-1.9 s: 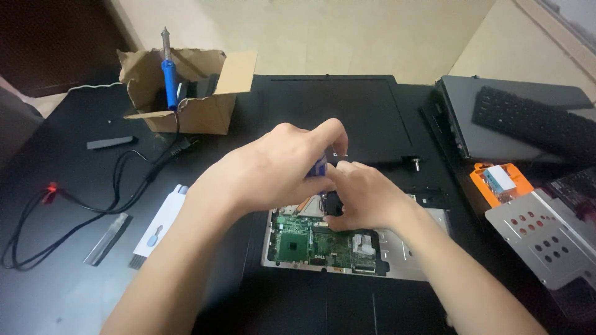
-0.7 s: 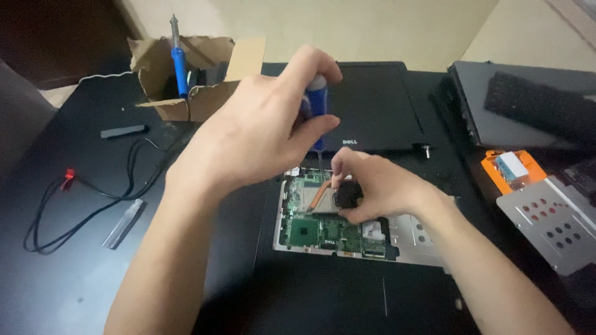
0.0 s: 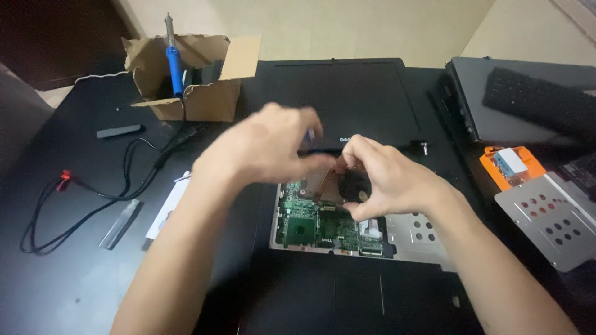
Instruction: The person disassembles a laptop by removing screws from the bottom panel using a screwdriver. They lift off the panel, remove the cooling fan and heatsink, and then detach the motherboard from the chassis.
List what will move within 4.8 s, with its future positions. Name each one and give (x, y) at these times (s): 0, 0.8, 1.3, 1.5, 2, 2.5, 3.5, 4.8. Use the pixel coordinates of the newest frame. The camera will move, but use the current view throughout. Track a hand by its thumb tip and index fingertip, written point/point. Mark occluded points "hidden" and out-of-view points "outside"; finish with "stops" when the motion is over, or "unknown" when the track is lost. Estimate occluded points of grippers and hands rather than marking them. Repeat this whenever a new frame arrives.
blue-handled screwdriver: (306, 140) (296, 156) (299, 157) (301, 159) (298, 159) (270, 118) (282, 138) (326, 140)
cooling fan with copper heatsink: (343, 184) (343, 187) (344, 185) (346, 184) (353, 184) (388, 139) (365, 168) (585, 138)
left hand: (334, 163)/(317, 134) (316, 170)/(296, 169) (316, 173)/(298, 169) (315, 172)/(298, 169) (314, 172)/(300, 171) (316, 134)/(297, 143) (319, 154)/(305, 156) (376, 164)/(373, 93)
right hand: (351, 212)/(356, 171) (371, 173)/(359, 163) (374, 195)/(375, 195) (373, 192)/(377, 194) (380, 183)/(383, 187) (392, 133)/(381, 124) (362, 161)/(352, 136) (478, 101)/(494, 62)

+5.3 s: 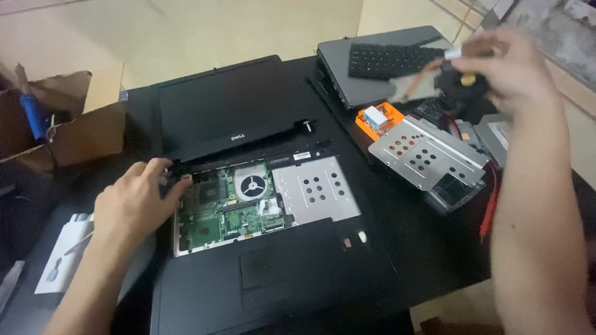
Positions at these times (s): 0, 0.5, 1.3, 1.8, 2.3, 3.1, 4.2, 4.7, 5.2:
blue-handled screwdriver: hidden hidden hidden hidden (162, 187) (180, 217) (160, 230) stops
cooling fan with copper heatsink: (448, 82) (428, 143) (367, 137) stops
left hand: (189, 181)/(166, 164) (185, 178)/(169, 168) (172, 179)/(163, 167) (170, 182)/(160, 169) (171, 185)/(159, 168) (200, 225)/(195, 215) (207, 219)/(191, 209) stops
right hand: (455, 66)/(467, 39) (430, 130)/(454, 129) (237, 165)/(229, 163) (236, 159)/(230, 143) (255, 206)/(246, 201) (258, 197)/(253, 202) (246, 199)/(249, 194) (249, 190)/(253, 181) (240, 196)/(248, 183)

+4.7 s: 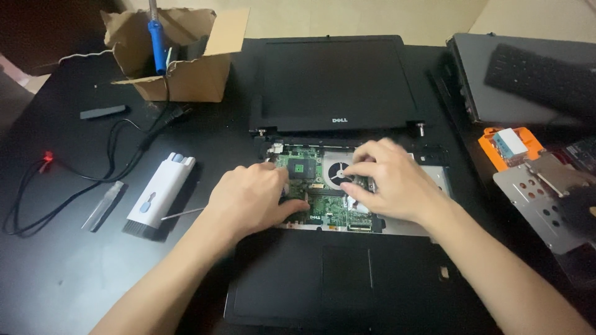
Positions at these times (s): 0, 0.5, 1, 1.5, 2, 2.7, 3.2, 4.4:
blue-handled screwdriver: (247, 200) (250, 199) (249, 199) (252, 199) (256, 199) (255, 197) (258, 198) (280, 196)
left hand: (298, 205)/(277, 187) (297, 203)/(281, 187) (296, 204)/(283, 187) (296, 206)/(285, 187) (294, 207)/(286, 189) (299, 204)/(291, 187) (299, 202)/(290, 190) (316, 215)/(312, 189)
right hand: (346, 186)/(349, 177) (338, 192)/(343, 177) (340, 191)/(346, 185) (348, 216)/(351, 194) (351, 206)/(355, 200) (347, 221)/(347, 206) (354, 216)/(344, 203) (357, 219)/(354, 213)

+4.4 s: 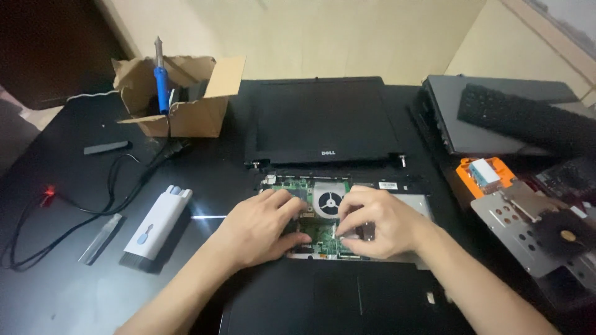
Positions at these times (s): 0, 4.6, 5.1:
blue-handled screwdriver: (270, 220) (269, 203) (269, 203)
right hand: (341, 240)/(338, 235) (349, 227)/(344, 226) (345, 228)/(340, 225)

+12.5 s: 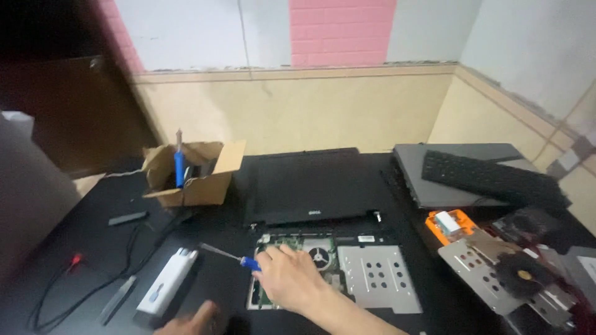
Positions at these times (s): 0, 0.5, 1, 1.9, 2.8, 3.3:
blue-handled screwdriver: (251, 264) (317, 223) (316, 228) (316, 227) (318, 222) (316, 241)
left hand: (223, 320)/(213, 318) (120, 162)/(119, 153) (217, 156)/(213, 158) (203, 166)/(202, 168) (218, 186)/(198, 162) (292, 249)/(305, 229)
right hand: (254, 273)/(264, 261) (320, 230)/(319, 220) (319, 232)/(319, 225) (319, 232)/(320, 222) (324, 228)/(320, 218) (308, 245)/(305, 234)

